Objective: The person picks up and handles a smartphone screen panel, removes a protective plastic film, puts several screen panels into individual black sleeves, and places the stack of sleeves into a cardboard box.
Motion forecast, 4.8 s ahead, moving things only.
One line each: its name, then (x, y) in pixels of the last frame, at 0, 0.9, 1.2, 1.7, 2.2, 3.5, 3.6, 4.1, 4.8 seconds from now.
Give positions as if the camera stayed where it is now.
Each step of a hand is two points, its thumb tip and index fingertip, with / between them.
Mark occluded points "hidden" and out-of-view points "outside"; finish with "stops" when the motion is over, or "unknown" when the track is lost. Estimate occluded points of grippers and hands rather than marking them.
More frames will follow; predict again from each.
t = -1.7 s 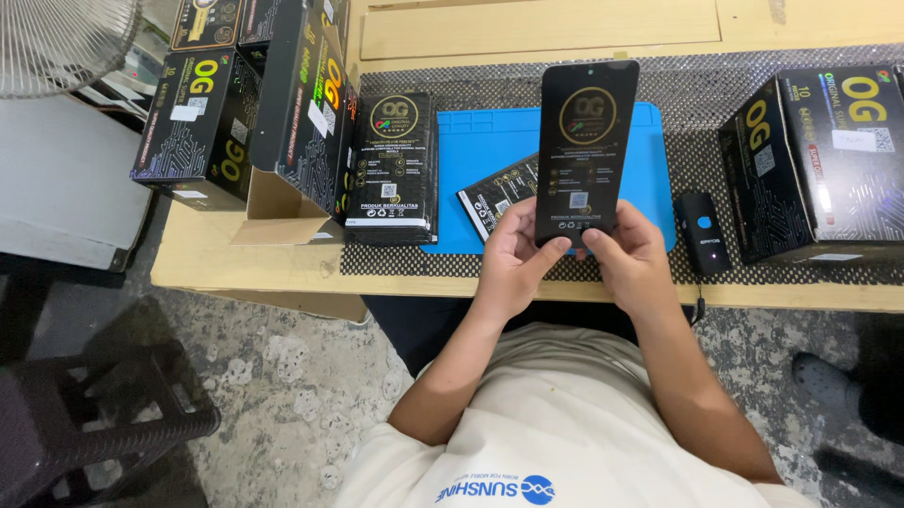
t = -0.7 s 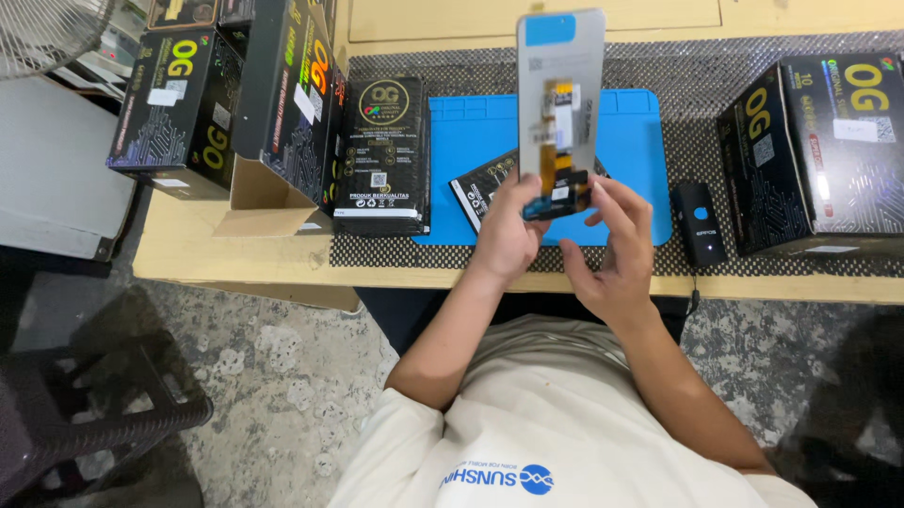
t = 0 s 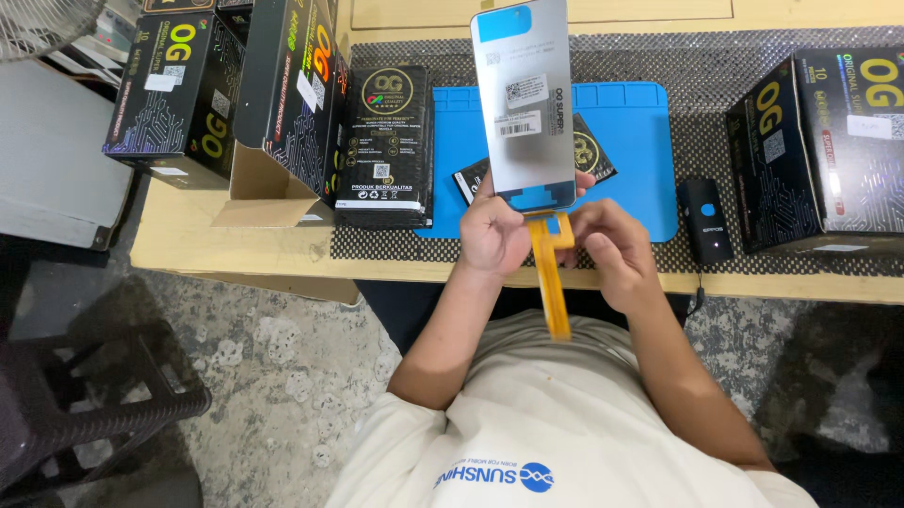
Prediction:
smartphone screen panel with orange flex cable: (525, 109) (552, 124) (553, 127) (558, 127) (561, 128) (543, 122) (541, 117) (545, 79) (539, 109)
left hand: (526, 223)/(536, 151) (551, 224)/(559, 159) (551, 198)/(568, 159) (556, 200)/(574, 164) (559, 198)/(577, 165) (547, 189)/(559, 163) (542, 181)/(555, 156) (539, 144)/(578, 101) (539, 175)/(560, 129)
right hand: (589, 235)/(573, 237) (541, 230)/(556, 266) (553, 228)/(563, 268) (569, 229)/(563, 262) (541, 235)/(554, 264) (532, 255)/(549, 275) (528, 246)/(544, 266) (569, 278)/(592, 217) (570, 280)/(565, 269)

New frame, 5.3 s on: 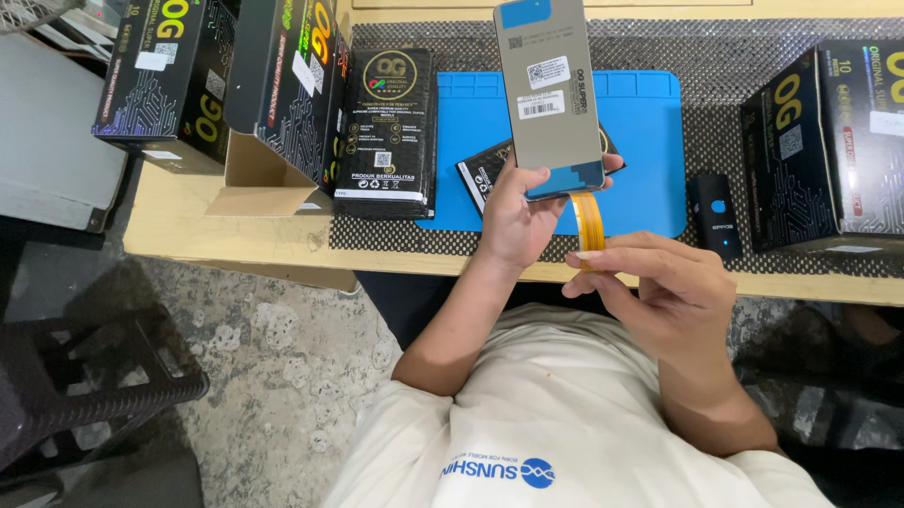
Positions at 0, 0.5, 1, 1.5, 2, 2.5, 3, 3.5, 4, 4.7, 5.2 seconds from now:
smartphone screen panel with orange flex cable: (549, 99) (547, 94) (550, 90) (552, 91) (552, 91) (564, 93) (594, 113) (571, 106) (586, 121) (602, 130) (596, 123)
left hand: (550, 169)/(573, 122) (551, 198)/(571, 132) (550, 224)/(563, 135) (554, 220)/(569, 132) (550, 224)/(574, 135) (558, 204)/(583, 142) (585, 230)/(589, 167) (596, 196)/(564, 114) (605, 200)/(574, 119) (598, 186)/(583, 116) (593, 205)/(603, 132)
right hand: (582, 275)/(580, 262) (575, 308)/(567, 300) (591, 297)/(582, 227) (596, 284)/(588, 222) (597, 284)/(589, 224) (654, 322)/(622, 234) (676, 269)/(651, 155) (566, 231)/(650, 147) (567, 227)/(652, 152) (576, 222)/(651, 150) (607, 230)/(603, 188)

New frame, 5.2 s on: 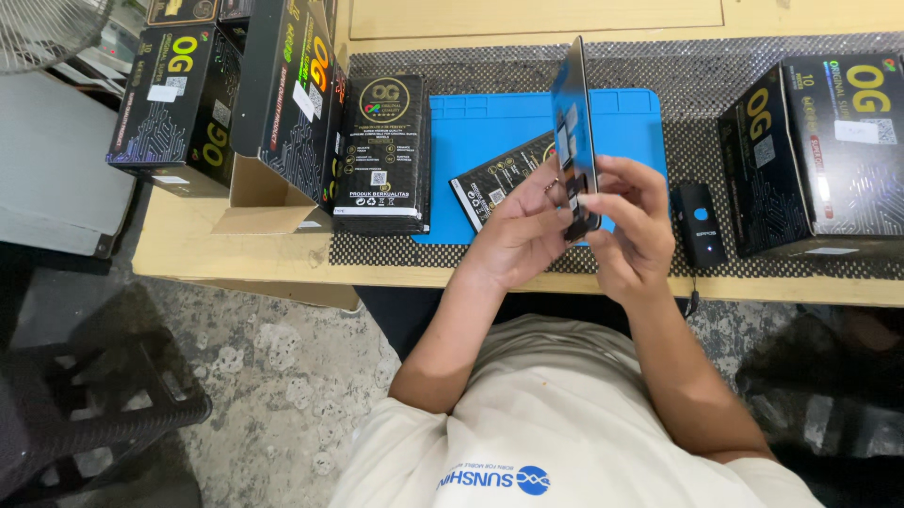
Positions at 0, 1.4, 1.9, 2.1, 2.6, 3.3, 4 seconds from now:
smartphone screen panel with orange flex cable: (575, 138) (596, 206) (618, 209) (632, 210) (615, 207) (595, 125) (605, 161)
left hand: (576, 215)/(583, 146) (568, 264)/(585, 158) (580, 233)/(578, 147) (585, 219)/(578, 135) (582, 209)/(590, 152) (528, 177)/(495, 133) (630, 254)/(619, 181)
right hand: (589, 237)/(584, 199) (603, 259)/(629, 203) (634, 263)/(662, 182) (627, 267)/(667, 181) (621, 266)/(639, 231) (601, 154)/(703, 85) (605, 169)/(588, 149)

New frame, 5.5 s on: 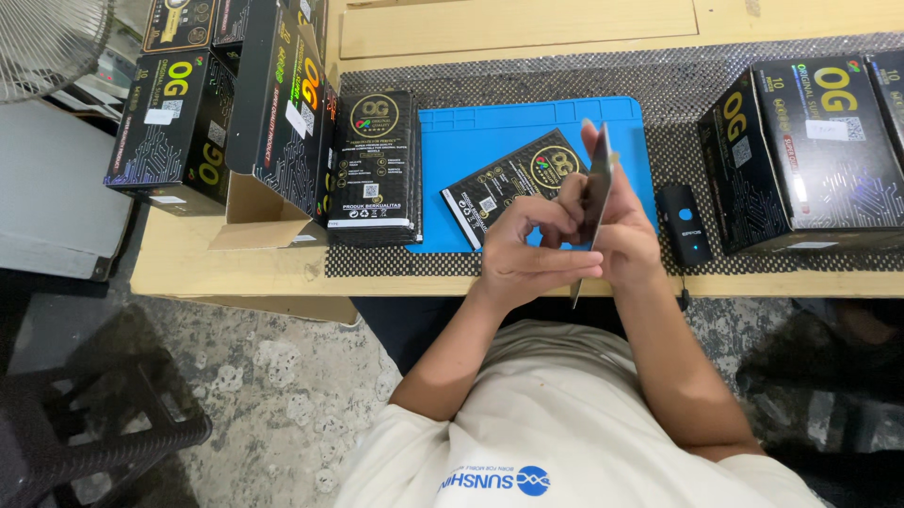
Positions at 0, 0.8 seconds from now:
smartphone screen panel with orange flex cable: (593, 205) (581, 226)
right hand: (584, 233)/(587, 128) (572, 252)/(581, 156)

